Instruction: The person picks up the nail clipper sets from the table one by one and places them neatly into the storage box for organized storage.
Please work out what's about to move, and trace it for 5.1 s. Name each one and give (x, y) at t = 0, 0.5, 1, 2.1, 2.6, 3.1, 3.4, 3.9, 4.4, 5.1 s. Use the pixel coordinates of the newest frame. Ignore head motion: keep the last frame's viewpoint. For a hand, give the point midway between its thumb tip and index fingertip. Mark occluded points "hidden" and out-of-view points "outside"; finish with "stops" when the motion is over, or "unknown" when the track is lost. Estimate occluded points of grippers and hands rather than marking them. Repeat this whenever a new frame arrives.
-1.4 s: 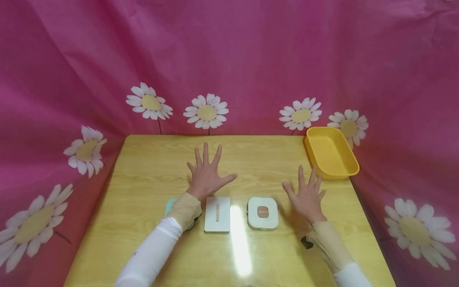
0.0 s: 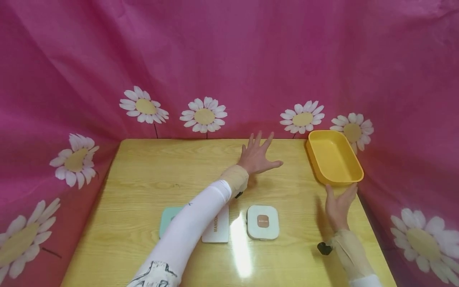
yellow plastic storage box: (334, 158) (334, 158) (334, 158) (334, 159) (335, 158) (333, 162) (334, 162) (331, 163) (327, 164) (321, 163)
left hand: (279, 146) (294, 138) (305, 141) (308, 140) (308, 139) (308, 142) (310, 143) (306, 144) (301, 145) (295, 146)

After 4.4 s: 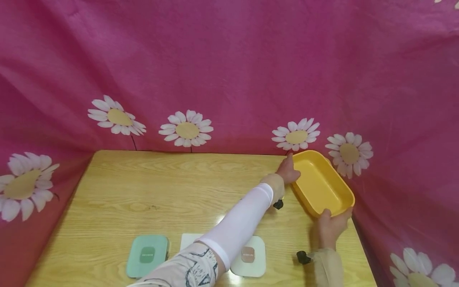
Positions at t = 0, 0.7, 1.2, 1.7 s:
yellow plastic storage box: (321, 184) (315, 183) (311, 183) (307, 183)
left hand: (294, 161) (288, 162) (282, 163) (278, 163)

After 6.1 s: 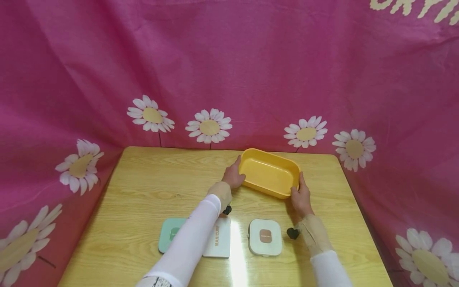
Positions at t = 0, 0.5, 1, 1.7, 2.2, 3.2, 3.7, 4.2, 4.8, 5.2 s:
yellow plastic storage box: (269, 173) (262, 172) (258, 172) (246, 172) (241, 173) (232, 176) (230, 178) stops
left hand: (244, 164) (237, 163) (233, 163) (222, 164) (218, 166) (208, 172) (205, 175) stops
right hand: (298, 176) (291, 174) (285, 173) (275, 171) (271, 171) (262, 173) (260, 174) stops

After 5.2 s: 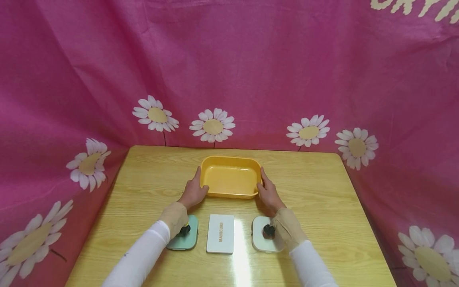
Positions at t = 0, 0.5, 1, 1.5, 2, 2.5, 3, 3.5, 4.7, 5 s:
yellow plastic storage box: (230, 177) (229, 175) (224, 176) (220, 175) stops
left hand: (207, 174) (206, 172) (201, 173) (197, 173) (196, 172) stops
right hand: (261, 172) (259, 171) (255, 171) (251, 170) (250, 170) (249, 170) (244, 169) (222, 179) (191, 220) (189, 226)

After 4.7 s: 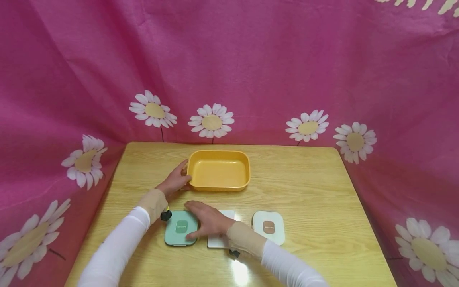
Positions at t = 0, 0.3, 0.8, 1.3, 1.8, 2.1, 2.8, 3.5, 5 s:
mint green nail clipper case: (181, 228) (181, 228) (181, 228) (181, 228) (182, 227) (185, 227) (197, 217) (219, 190) (230, 167)
right hand: (190, 217) (189, 223) (187, 227) (187, 227) (187, 227) (190, 227) (202, 215) (221, 190) (231, 167)

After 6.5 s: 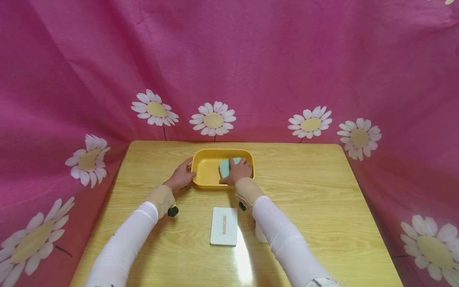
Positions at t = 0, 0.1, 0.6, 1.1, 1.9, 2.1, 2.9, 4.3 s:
right hand: (228, 168) (229, 169) (231, 169) (232, 167) (231, 167) (230, 166) (225, 169) (219, 211)

